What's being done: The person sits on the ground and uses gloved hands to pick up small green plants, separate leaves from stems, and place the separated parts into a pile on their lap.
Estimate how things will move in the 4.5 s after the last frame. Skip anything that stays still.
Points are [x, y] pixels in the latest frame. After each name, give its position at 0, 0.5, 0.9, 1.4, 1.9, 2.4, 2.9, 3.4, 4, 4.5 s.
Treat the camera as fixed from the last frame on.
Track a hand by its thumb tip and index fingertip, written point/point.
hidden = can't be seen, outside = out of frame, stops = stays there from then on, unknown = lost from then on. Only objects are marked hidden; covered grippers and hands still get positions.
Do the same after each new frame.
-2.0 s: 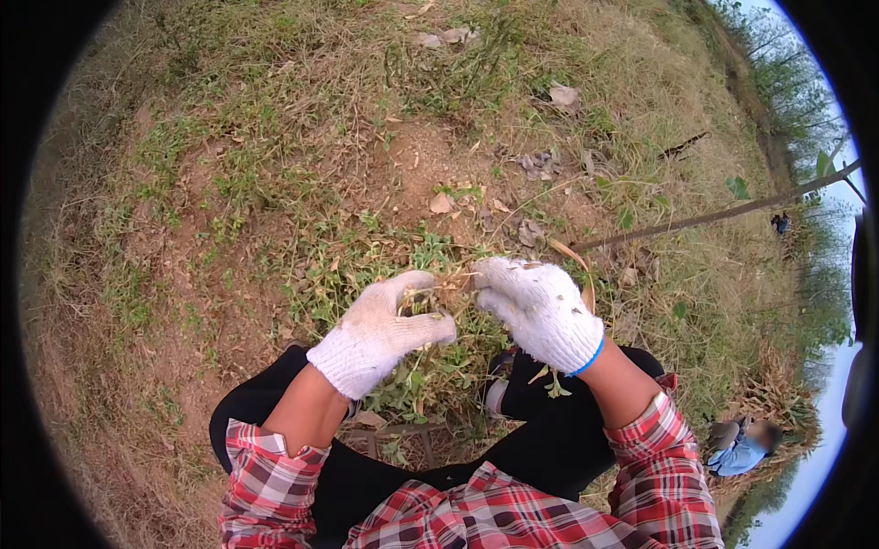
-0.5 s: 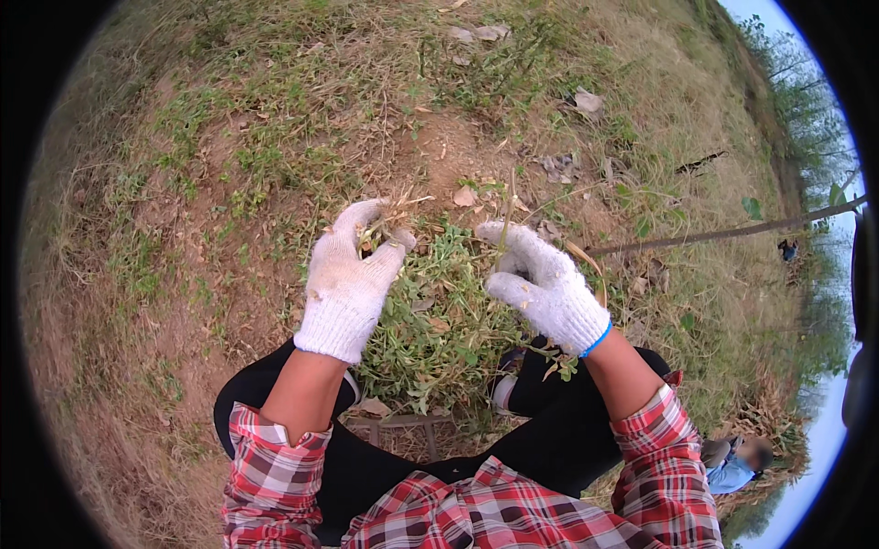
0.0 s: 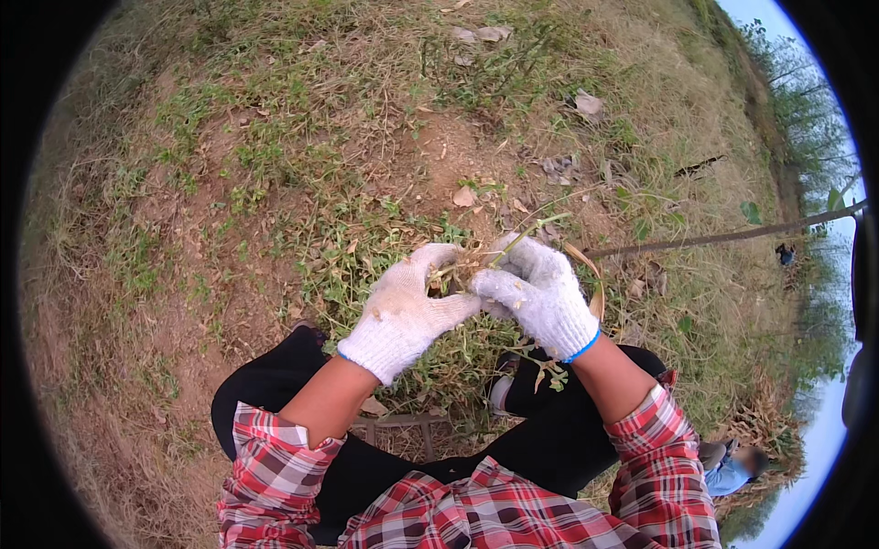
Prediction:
leafy green plant with roots and long stem: [460, 281] [464, 283] [463, 288] [456, 289] [465, 290] [462, 286] [475, 294] [456, 279] [461, 282] [456, 270]
small bunch of green leaf sprigs: [551, 371] [555, 353] [560, 355] [566, 358] [553, 367] [569, 355] [563, 369] [552, 378] [556, 380] [563, 379]
left hand: [483, 305]/[447, 253] [471, 291]/[446, 254] [466, 295]/[439, 255] [472, 294]/[438, 255] [474, 306]/[445, 266] [468, 288]/[430, 249] [484, 303]/[452, 263] [465, 284]/[436, 242] [473, 280]/[449, 252] [439, 259]/[429, 222]
right hand: [480, 281]/[480, 270] [505, 267]/[511, 257] [578, 215]/[585, 212] [497, 269]/[500, 261] [489, 283]/[503, 278] [521, 267]/[520, 254] [511, 284]/[513, 274] [471, 308]/[481, 300] [483, 309]/[479, 286] [483, 310]/[475, 289]

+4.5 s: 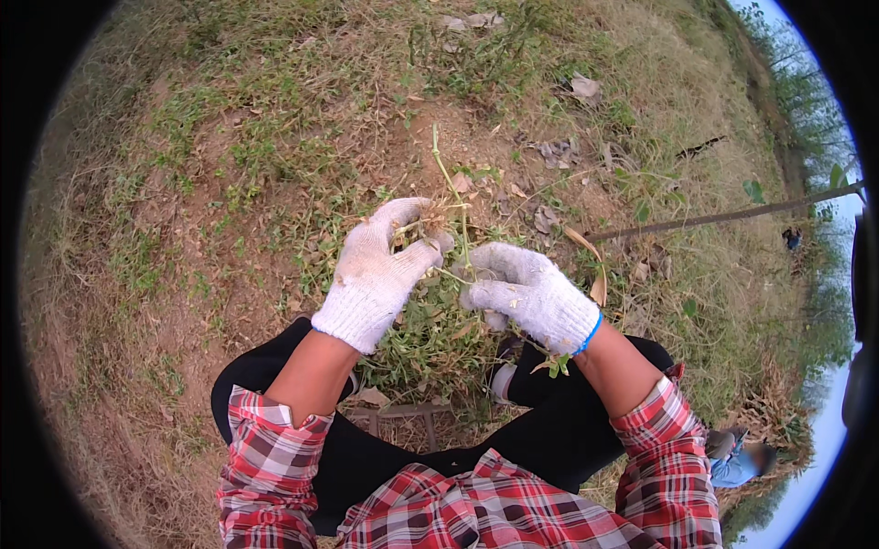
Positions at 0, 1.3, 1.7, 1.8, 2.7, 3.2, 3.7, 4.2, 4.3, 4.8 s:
leafy green plant with roots and long stem: [442, 254] [443, 272] [441, 270] [440, 271] [442, 277] [422, 252] [435, 259] [448, 265] [449, 264] [461, 278]
small bunch of green leaf sprigs: [556, 364] [539, 385] [535, 384] [535, 383] [541, 386] [571, 363] [553, 384] [570, 376] [569, 383] [564, 360]
left hand: [424, 243]/[415, 207] [457, 269]/[419, 231] [451, 255]/[418, 231] [445, 256]/[412, 229] [451, 266]/[421, 232] [423, 228]/[390, 204] [442, 247]/[408, 215] [439, 240]/[422, 212] [437, 243]/[427, 220] [446, 261]/[445, 243]
right hand: [470, 293]/[464, 273] [457, 333]/[466, 274] [474, 307]/[466, 283] [473, 304]/[465, 287] [478, 314]/[467, 305] [507, 279]/[511, 272] [475, 305]/[478, 287] [506, 297]/[505, 262] [502, 300]/[500, 271] [519, 267]/[506, 275]

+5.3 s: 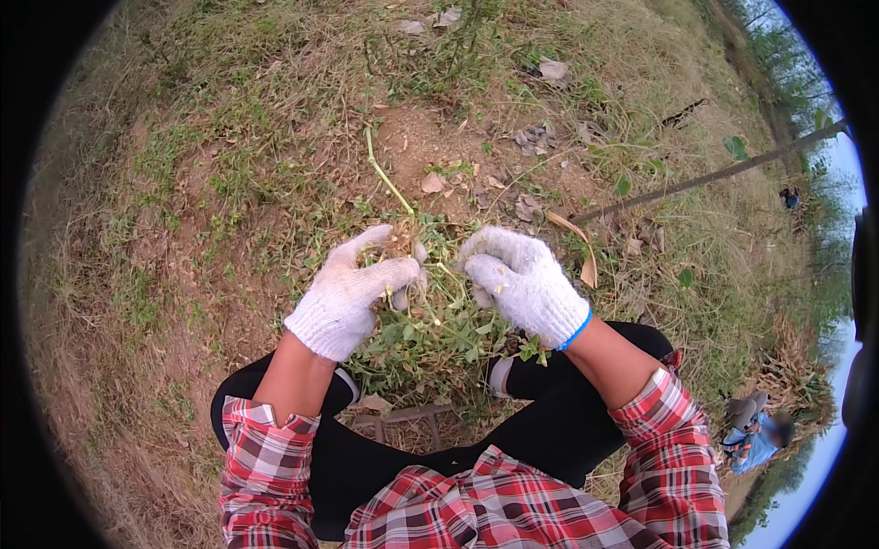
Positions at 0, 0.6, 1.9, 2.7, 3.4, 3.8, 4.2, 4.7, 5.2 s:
leafy green plant with roots and long stem: [423, 277] [409, 270] [423, 279] [427, 285] [408, 271] [416, 278] [377, 254] [385, 254] [399, 262]
small bunch of green leaf sprigs: [533, 349] [554, 325] [531, 329] [524, 352] [532, 349] [528, 351] [543, 333] [532, 349] [533, 355]
left hand: [409, 265]/[403, 240] [399, 257]/[393, 230] [416, 274]/[411, 244] [425, 286]/[419, 250] [398, 257]/[390, 234] [398, 254]/[399, 244] [360, 225]/[358, 212] [370, 228]/[366, 214] [382, 235]/[378, 223]
right hand: [472, 264]/[466, 269] [499, 235]/[496, 213] [476, 227]/[470, 233] [464, 257]/[467, 251] [455, 283]/[440, 274] [470, 277]/[456, 276] [485, 255]/[481, 244] [465, 281]/[458, 258] [450, 289]/[443, 279]

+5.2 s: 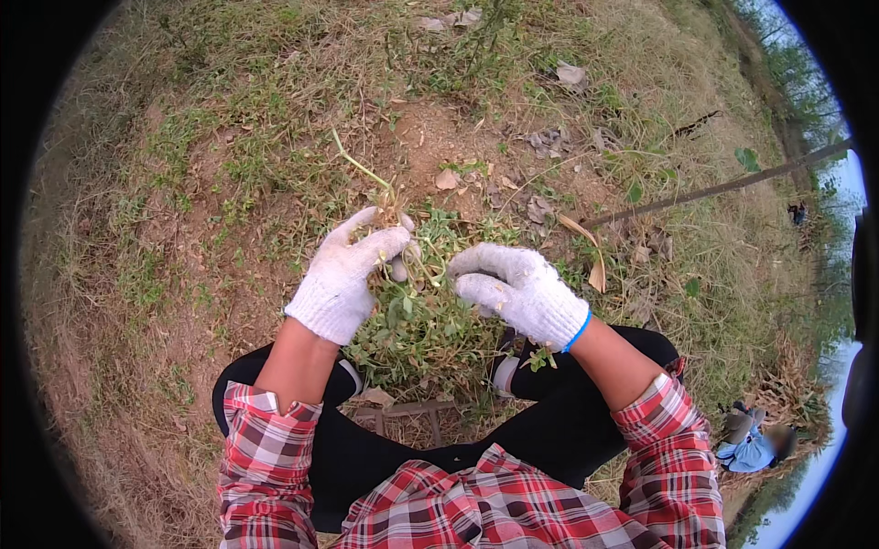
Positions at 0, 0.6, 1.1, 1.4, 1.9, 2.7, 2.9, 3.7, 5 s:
leafy green plant with roots and long stem: [412, 258] [426, 271] [423, 271] [435, 286] [437, 293] [433, 270] [432, 264] [444, 266] [443, 289]
small bunch of green leaf sprigs: [541, 357] [531, 356] [534, 360] [523, 360] [524, 350] [545, 358] [543, 355] [540, 340] [527, 352]
left hand: [396, 229]/[393, 217] [423, 255]/[398, 230] [423, 254]/[406, 230] [437, 284]/[418, 250] [444, 295]/[430, 260] [427, 260]/[419, 240] [428, 255]/[425, 241] [447, 268]/[417, 231] [454, 280]/[443, 258]
right hand: [462, 288]/[455, 277] [463, 278]/[466, 271] [465, 284]/[459, 271] [460, 280]/[459, 272] [464, 265]/[463, 256] [454, 297]/[453, 257] [463, 287]/[454, 250] [466, 271]/[464, 247] [464, 268]/[476, 263]

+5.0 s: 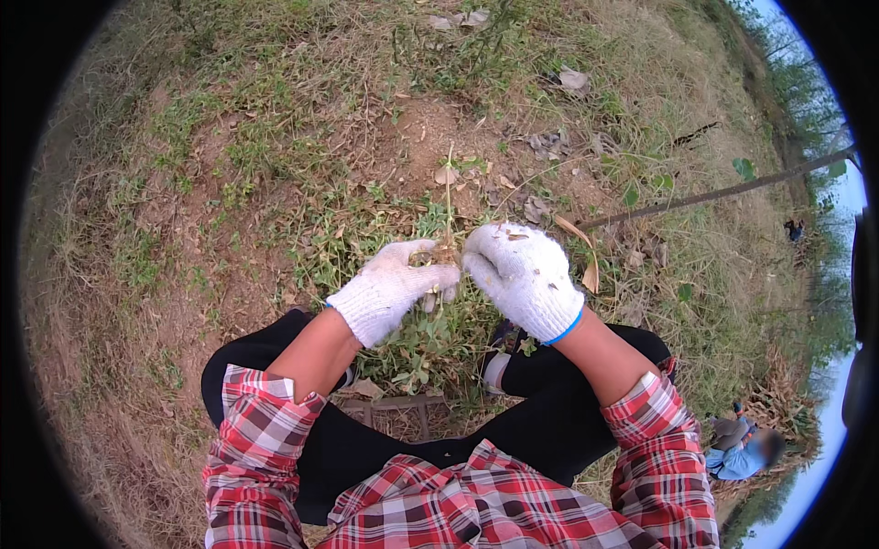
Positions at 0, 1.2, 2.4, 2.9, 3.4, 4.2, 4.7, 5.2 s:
leafy green plant with roots and long stem: [446, 281] [448, 280] [420, 245] [444, 268] [443, 280] [460, 286] [386, 237] [396, 247]
small bunch of green leaf sprigs: [527, 344] [524, 346] [540, 337] [533, 349] [521, 348] [531, 347] [541, 375] hidden
left hand: [459, 272]/[445, 252] [457, 279]/[445, 254] [417, 232]/[406, 216] [446, 257]/[444, 249] [461, 276]/[436, 253] [449, 301]/[450, 278] [393, 226]/[365, 198] [407, 235]/[368, 207]
right hand: [468, 261]/[480, 257] [469, 269]/[470, 260] [476, 268]/[475, 262] [462, 287]/[456, 278] [463, 273]/[463, 256] [470, 293]/[464, 289] [471, 325]/[474, 315] [457, 342]/[457, 329]

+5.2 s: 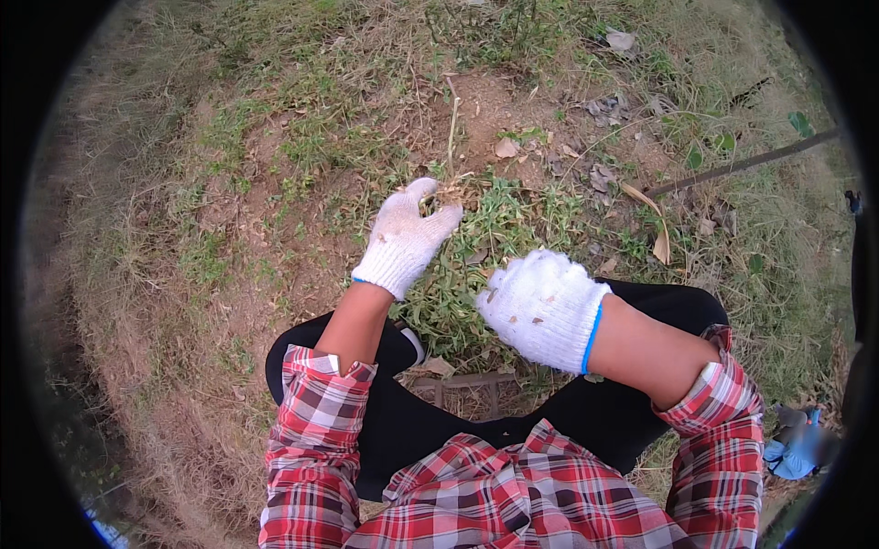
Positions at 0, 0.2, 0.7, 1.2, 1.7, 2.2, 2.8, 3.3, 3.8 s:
leafy green plant with roots and long stem: [450, 222] [443, 213] [433, 219] [434, 219] [427, 221] [399, 208] [389, 203] [355, 213] [371, 215]
left hand: [459, 210]/[420, 185] [453, 196]/[412, 177] [439, 192]/[422, 178] [434, 197]/[395, 177] [417, 185]/[408, 172] [390, 172]/[378, 163] [365, 163]/[369, 164] [322, 165]/[335, 165] [335, 172]/[347, 169]
right hand: [513, 318]/[513, 304] [508, 285]/[508, 280] [465, 244]/[476, 225] [472, 250]/[470, 242] [475, 251]/[468, 245] [461, 226]/[459, 232] [472, 259]/[454, 265] [507, 270]/[508, 253] [557, 290]/[546, 269]

